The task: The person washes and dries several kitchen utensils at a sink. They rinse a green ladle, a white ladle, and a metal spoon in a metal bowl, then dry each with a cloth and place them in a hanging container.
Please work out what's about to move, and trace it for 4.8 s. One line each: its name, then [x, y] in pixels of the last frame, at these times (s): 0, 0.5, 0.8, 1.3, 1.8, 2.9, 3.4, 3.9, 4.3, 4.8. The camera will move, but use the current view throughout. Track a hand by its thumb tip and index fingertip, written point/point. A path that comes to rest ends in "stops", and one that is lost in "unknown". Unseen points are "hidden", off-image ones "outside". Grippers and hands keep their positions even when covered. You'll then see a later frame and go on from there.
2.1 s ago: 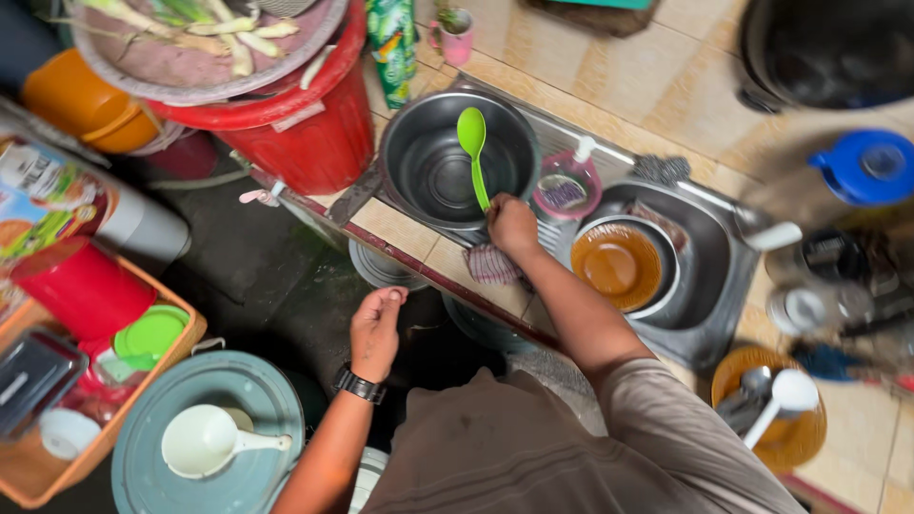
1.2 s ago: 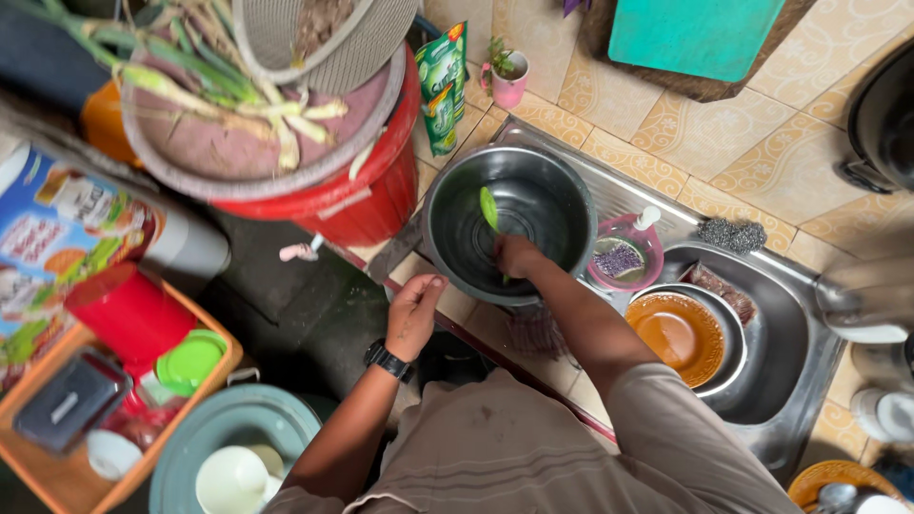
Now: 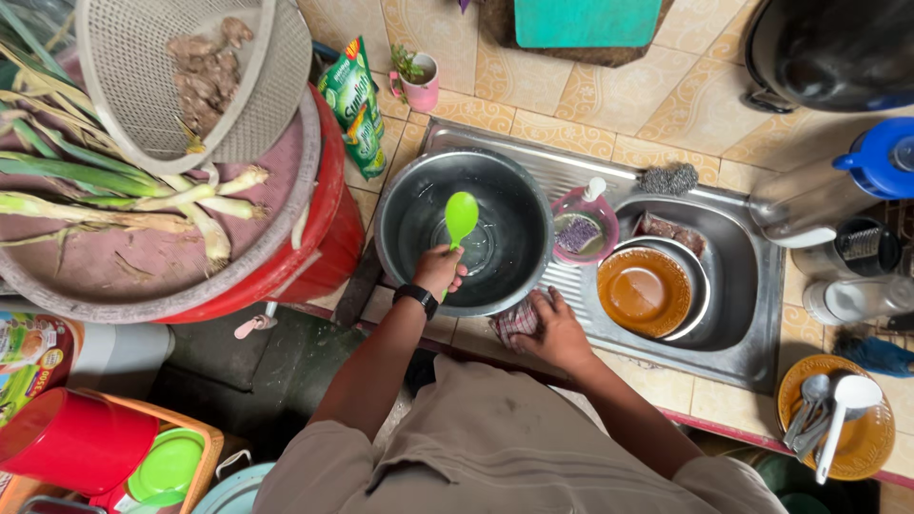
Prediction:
green plastic ladle: [458, 231] [470, 241] [482, 268] [466, 251] [484, 249] [476, 238] [478, 260] [447, 274] [459, 241] [407, 253]
red and white checked cloth: [516, 323] [528, 295] [496, 237] [471, 222] [503, 212] [525, 206] [493, 233] [473, 285] [499, 284] [478, 311]
left hand: [459, 251]/[462, 254] [466, 270]/[474, 275] [486, 290]/[493, 298] [459, 277]/[470, 297] [479, 275]/[483, 299] [479, 279]/[484, 300] [444, 265]/[448, 254] [431, 241]/[442, 240] [416, 243]/[430, 241] [398, 247]/[427, 253]
right hand: [520, 340]/[536, 293] [535, 304]/[546, 272] [492, 232]/[511, 191] [496, 220]/[466, 221] [488, 226]/[496, 200] [518, 214]/[515, 202] [489, 258]/[494, 234] [466, 313]/[470, 281] [487, 309]/[494, 287] [477, 348]/[471, 329]

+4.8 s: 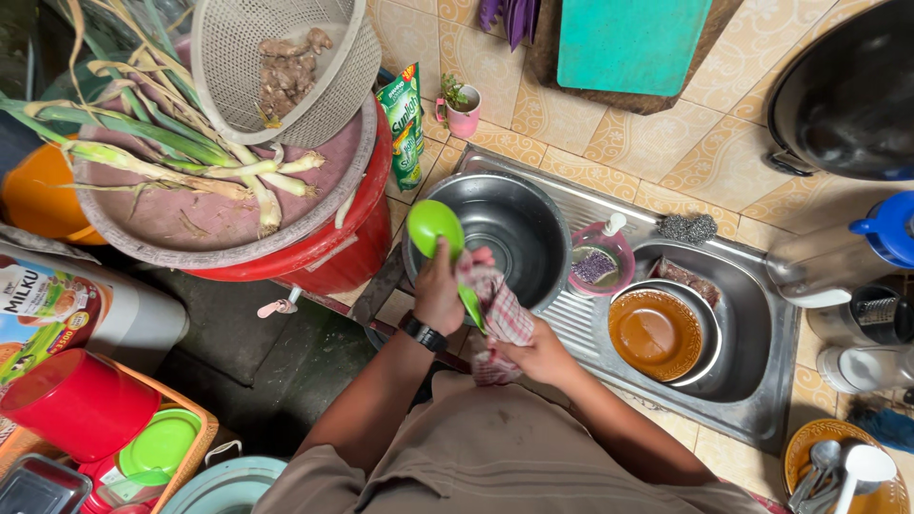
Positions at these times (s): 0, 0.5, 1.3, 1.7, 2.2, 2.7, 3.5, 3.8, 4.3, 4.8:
green plastic ladle: [444, 246] [515, 248] [495, 272] [485, 276] [458, 278] [473, 339] outside outside outside outside
red and white checked cloth: [498, 314] [510, 274] [540, 219] [562, 271] [515, 352] [543, 348] [543, 348] [543, 348] hidden hidden
left hand: [437, 239]/[461, 248] [505, 305]/[518, 285] [480, 298]/[476, 268] [472, 303]/[472, 273] [460, 297]/[476, 292] [479, 358]/[490, 345] outside outside outside outside
right hand: [495, 346]/[491, 326] [523, 284]/[519, 250] [547, 232]/[567, 208] [558, 290]/[581, 271] [520, 368]/[536, 331] [549, 380]/[555, 348] outside outside outside outside

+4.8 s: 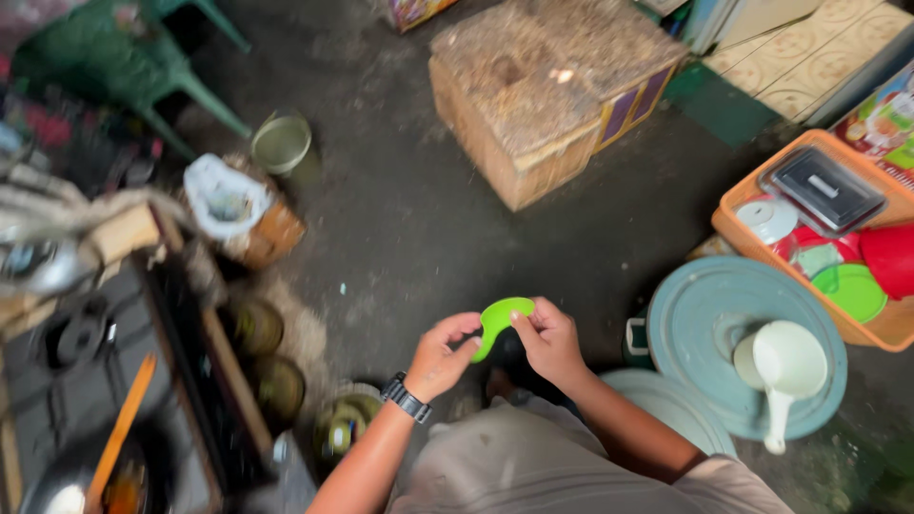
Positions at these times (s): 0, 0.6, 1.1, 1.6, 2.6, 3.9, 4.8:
green plastic ladle: [498, 318] [637, 190] [688, 83] [733, 25] outside outside outside
left hand: [475, 342]/[476, 320] [599, 232]/[607, 229] [648, 136]/[655, 140] [689, 74]/[692, 76] outside outside outside
right hand: [514, 314]/[517, 319] [638, 208]/[649, 190] [700, 86]/[705, 80] [752, 46]/[758, 42] outside outside outside

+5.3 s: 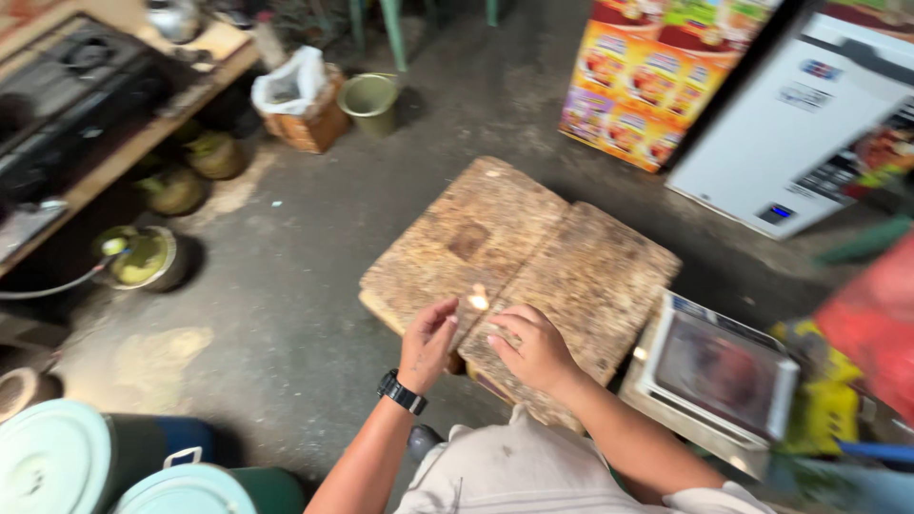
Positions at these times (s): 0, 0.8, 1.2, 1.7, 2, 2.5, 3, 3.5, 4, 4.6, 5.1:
left hand: [454, 318]/[456, 301] [90, 344]/[82, 333] outside outside outside outside outside outside outside outside outside
right hand: [490, 338]/[490, 319] [163, 299]/[153, 285] [51, 276]/[37, 264] outside outside outside outside outside outside outside outside

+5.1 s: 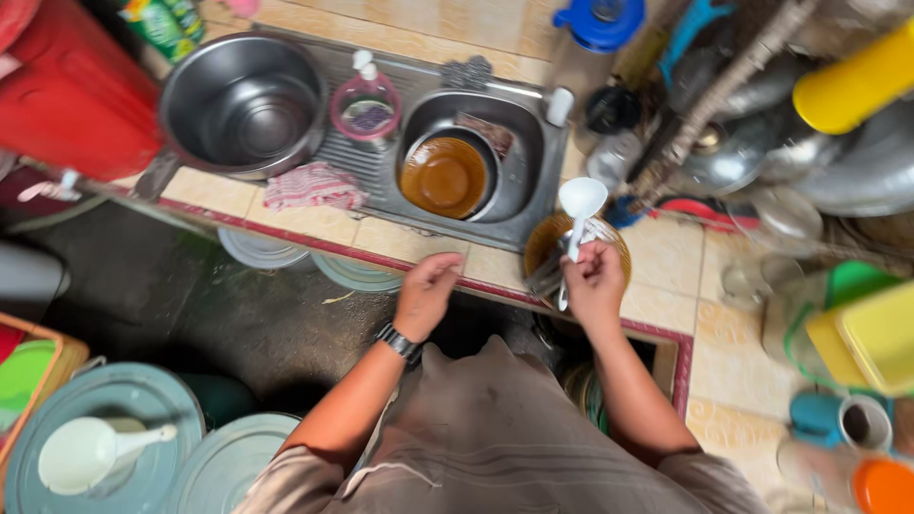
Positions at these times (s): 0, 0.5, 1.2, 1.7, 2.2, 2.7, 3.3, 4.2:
red and white checked cloth: [314, 187] [314, 187] [314, 187] [314, 187] [314, 187] [314, 187] [273, 186] [281, 183]
white plastic ladle: [578, 221] [384, 237] [201, 82] [229, 127] [162, 64] [185, 43] [200, 74] [186, 96]
left hand: [456, 271]/[460, 260] [391, 260]/[399, 256] [182, 171]/[193, 165] [123, 176]/[134, 171] [134, 134]/[148, 132] [167, 72]/[179, 69] [178, 96]/[180, 85] [176, 126]/[192, 123]
right hand: [565, 258]/[580, 250] [400, 276]/[402, 260] [232, 122]/[230, 103] [235, 146]/[238, 138] [182, 98]/[174, 89] [200, 113]/[196, 90] [259, 194]/[275, 151] [266, 170]/[275, 151]

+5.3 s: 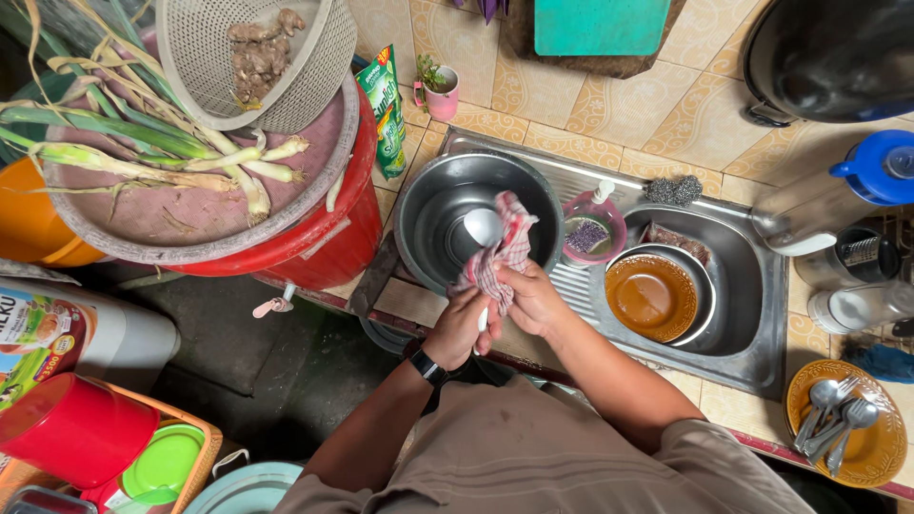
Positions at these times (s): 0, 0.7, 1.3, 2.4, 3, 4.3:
red and white checked cloth: [498, 257] [451, 284] [492, 300] [500, 257] [483, 278] [516, 276]
white plastic ladle: [483, 246] [446, 258] [465, 254] [478, 286] [447, 250] [507, 301]
left hand: [486, 296]/[493, 311] [451, 260]/[460, 248] [468, 273]/[489, 260] [475, 304]/[486, 300] [454, 260]/[463, 243] [506, 320]/[509, 327]
right hand: [498, 267]/[484, 261] [480, 315]/[468, 268] [500, 297]/[490, 276] [511, 280]/[511, 240] [475, 310]/[488, 265] [506, 270]/[506, 250]

